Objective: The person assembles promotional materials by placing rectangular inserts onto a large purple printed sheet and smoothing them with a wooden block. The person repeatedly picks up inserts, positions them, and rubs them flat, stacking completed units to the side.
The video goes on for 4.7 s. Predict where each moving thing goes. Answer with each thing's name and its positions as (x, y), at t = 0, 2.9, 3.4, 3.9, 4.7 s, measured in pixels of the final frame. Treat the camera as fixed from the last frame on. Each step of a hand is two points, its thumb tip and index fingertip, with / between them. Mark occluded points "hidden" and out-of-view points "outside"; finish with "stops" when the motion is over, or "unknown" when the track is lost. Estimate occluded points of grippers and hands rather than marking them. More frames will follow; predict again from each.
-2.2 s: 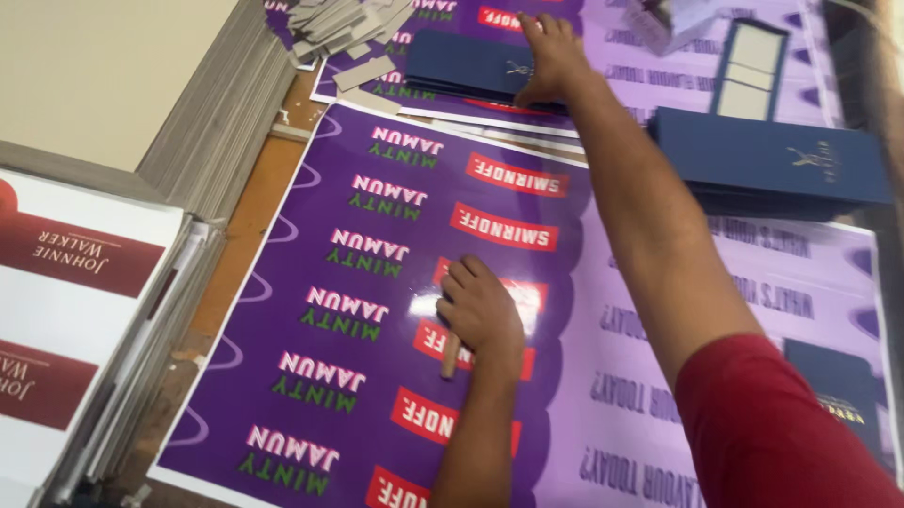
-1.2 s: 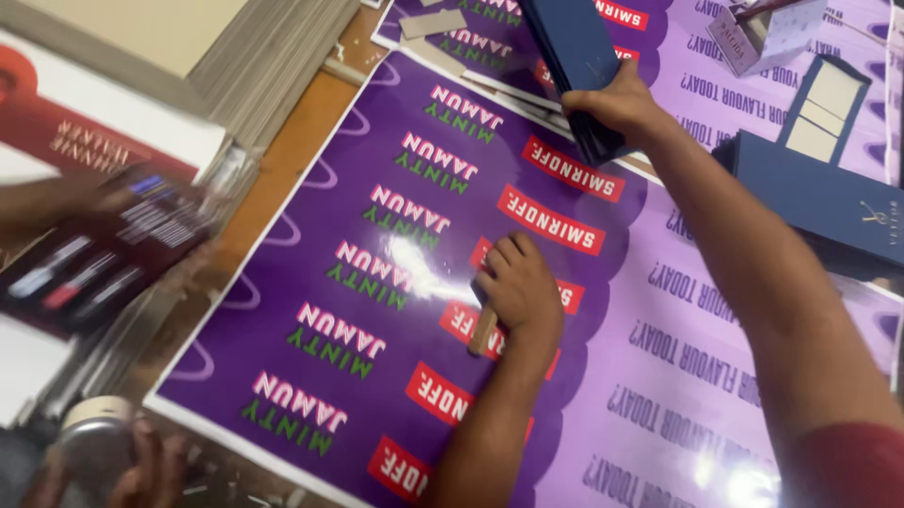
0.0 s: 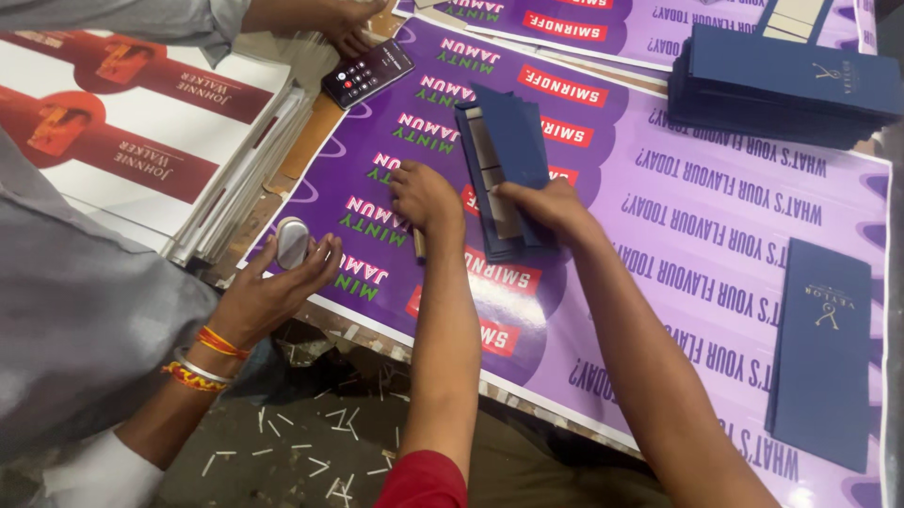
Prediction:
flat wooden stick: (420, 237) (556, 338) (574, 416) (569, 413) (553, 253)
stack of navy box covers: (506, 169) (516, 209) stops
left hand: (296, 262)/(326, 240) (586, 348)/(597, 327) (611, 430)/(620, 403) (600, 425)/(615, 403) (613, 235)/(621, 222)

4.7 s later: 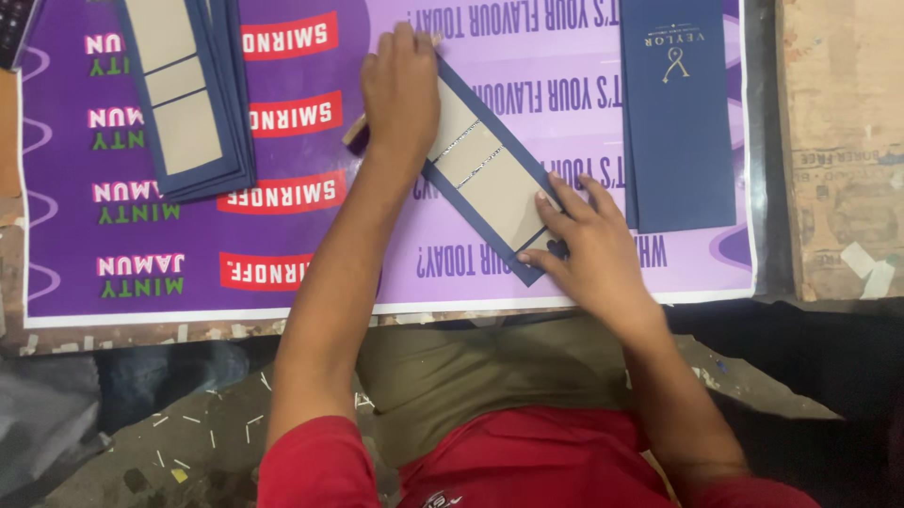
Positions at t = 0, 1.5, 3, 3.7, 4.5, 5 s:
flat wooden stick: (370, 121) (540, 247) (290, 242) (342, 240) (360, 296) (314, 249)
navy box cover with grey board panels: (477, 158) (475, 162) (469, 200) (493, 149) (503, 168) (471, 177)
left hand: (425, 63)/(426, 41) (565, 238)/(578, 204) (328, 221)/(325, 208) (385, 227)/(382, 199) (390, 275)/(383, 254) (344, 241)/(337, 220)
right hand: (517, 255)/(539, 191) (550, 279)/(571, 243) (506, 248)/(443, 164) (442, 249)/(417, 170) (460, 246)/(443, 174) (451, 231)/(418, 149)

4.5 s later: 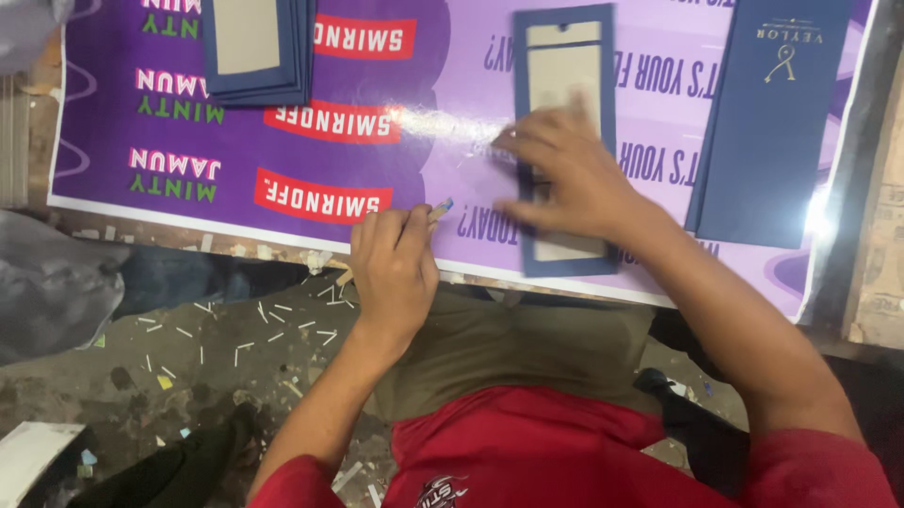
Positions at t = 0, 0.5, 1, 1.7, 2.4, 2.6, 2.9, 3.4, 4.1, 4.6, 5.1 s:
flat wooden stick: (395, 243) (358, 184) (343, 162) (364, 227) (347, 162) (369, 216) (363, 221) (314, 144) (387, 140) (471, 307) (463, 227)
navy box cover with grey board panels: (568, 141) (531, 145) (534, 131) (531, 131) (533, 128) (531, 126) (531, 128) (531, 132) (508, 147) (507, 140) (502, 148)
left hand: (430, 228)/(428, 204) (389, 183)/(387, 159) (390, 159)/(396, 131) (399, 220)/(415, 194) (400, 164)/(403, 142) (416, 218)/(424, 191) (403, 211)/(424, 190) (363, 92)/(368, 78) (440, 116)/(443, 89) (523, 295)/(531, 263) (494, 222)/(512, 188)
right hand: (504, 213)/(502, 135) (496, 197)/(482, 103) (477, 215)/(474, 144) (471, 211)/(476, 137) (472, 209)/(472, 137) (473, 208)/(471, 134) (474, 208)/(471, 136) (467, 198)/(470, 122) (480, 108)/(489, 59) (488, 101)/(490, 59) (577, 237)/(584, 215)

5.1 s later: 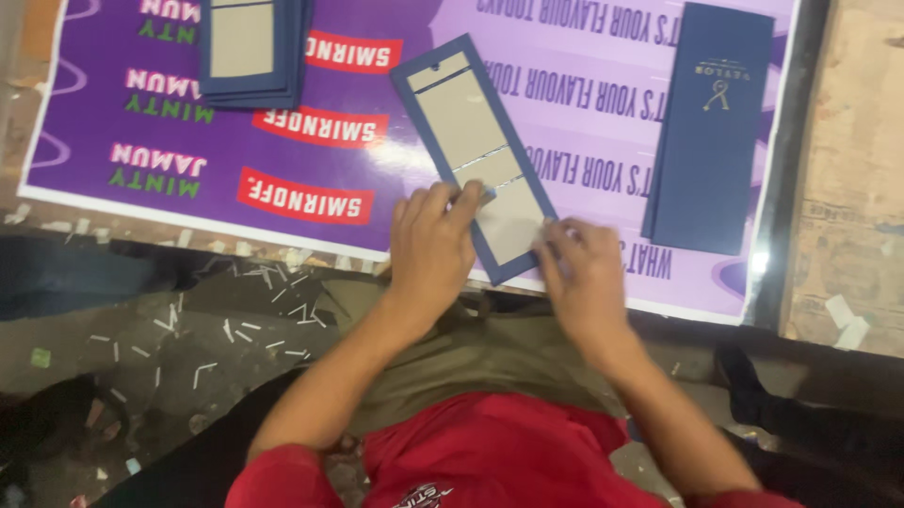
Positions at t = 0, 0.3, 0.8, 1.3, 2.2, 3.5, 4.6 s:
flat wooden stick: (438, 229) (499, 242) (437, 87) (485, 228) (509, 188) (351, 168) (379, 183)
navy box cover with grey board panels: (476, 158) (481, 149) (489, 161) (486, 152) (454, 192) (457, 181) (551, 168)
left hand: (467, 225)/(485, 193) (545, 246)/(561, 219) (478, 67)/(491, 48) (536, 224)/(548, 202) (562, 218)/(578, 195) (368, 137)/(364, 123) (395, 153)/(390, 150)
right hand: (543, 242)/(550, 222) (540, 264)/(546, 249) (533, 263)/(545, 251) (527, 290)/(542, 273) (542, 265)/(569, 245) (498, 245)/(501, 125) (535, 245)/(619, 137)

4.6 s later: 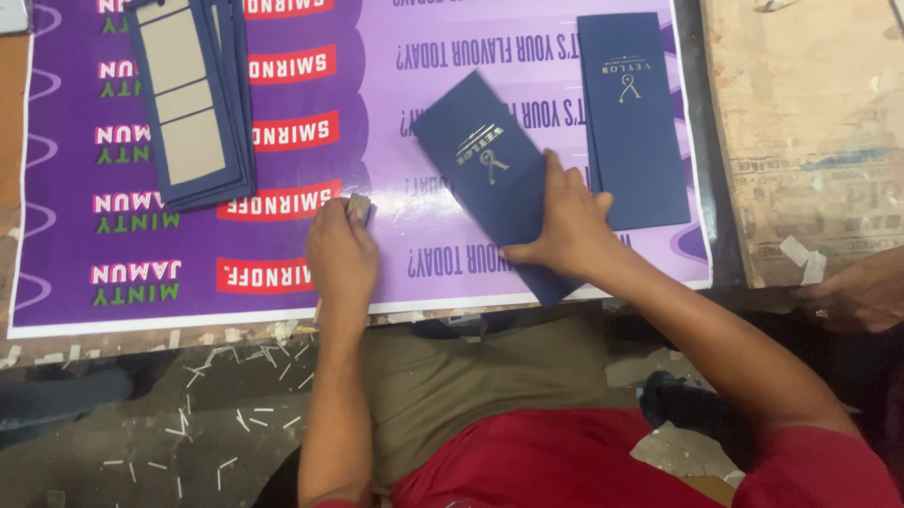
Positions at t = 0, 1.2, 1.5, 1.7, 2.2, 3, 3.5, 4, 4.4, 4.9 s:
flat wooden stick: (347, 240) (352, 237) (351, 239) (352, 238) (352, 242) (173, 149) (319, 249) (341, 206) (296, 132) (298, 154)
navy box cover with grey board panels: (501, 186) (721, 58) (660, 92) (651, 114) (643, 117) stops
navy box cover with grey board panels: (182, 93) (182, 93) (182, 93) (182, 93) (182, 93) (149, 82) (325, 109) (373, 157) (395, 136) (395, 136)
left hand: (355, 210)/(351, 208) (364, 205)/(359, 211) (366, 205)/(360, 211) (367, 205)/(360, 211) (369, 204)/(362, 209) (230, 149)/(123, 120) (326, 179)/(316, 187) (335, 137)/(350, 152) (342, 99)/(346, 77) (344, 129)/(350, 111)
right hand: (506, 260)/(553, 145) (708, 94)/outside (707, 89)/(673, 79) (677, 130)/(665, 115) (683, 131)/(688, 103) (489, 223)/(485, 180) (452, 146)/(459, 118) (470, 291)/(438, 200) (456, 286)/(448, 221) (455, 277)/(452, 227)

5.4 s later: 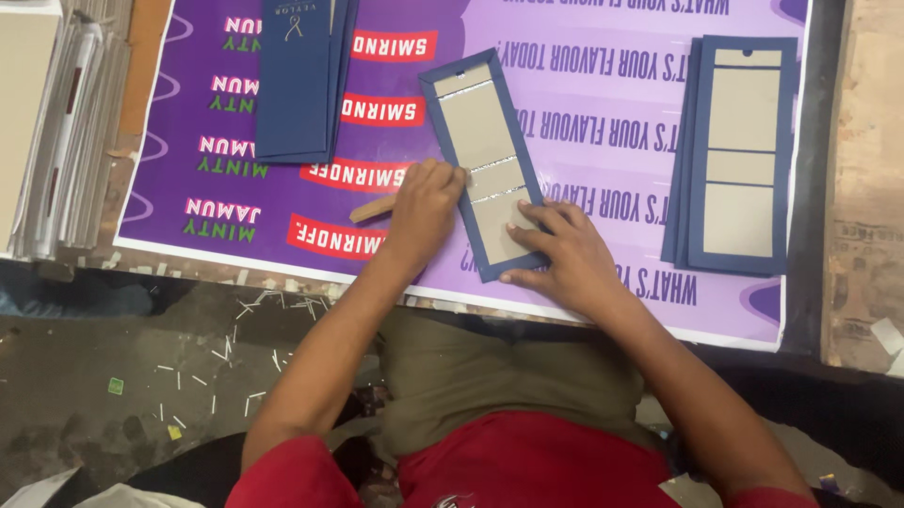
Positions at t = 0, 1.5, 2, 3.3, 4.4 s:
flat wooden stick: (407, 198) (431, 284) (484, 263) (449, 98) (471, 185)
left hand: (452, 190)/(463, 174) (476, 283)/(487, 260) (531, 250)/(546, 240) (498, 77)/(506, 61) (521, 189)/(532, 172)
right hand: (505, 280)/(512, 229) (508, 276)/(513, 226) (530, 290)/(535, 272) (528, 287)/(532, 264) (507, 258)/(518, 223)

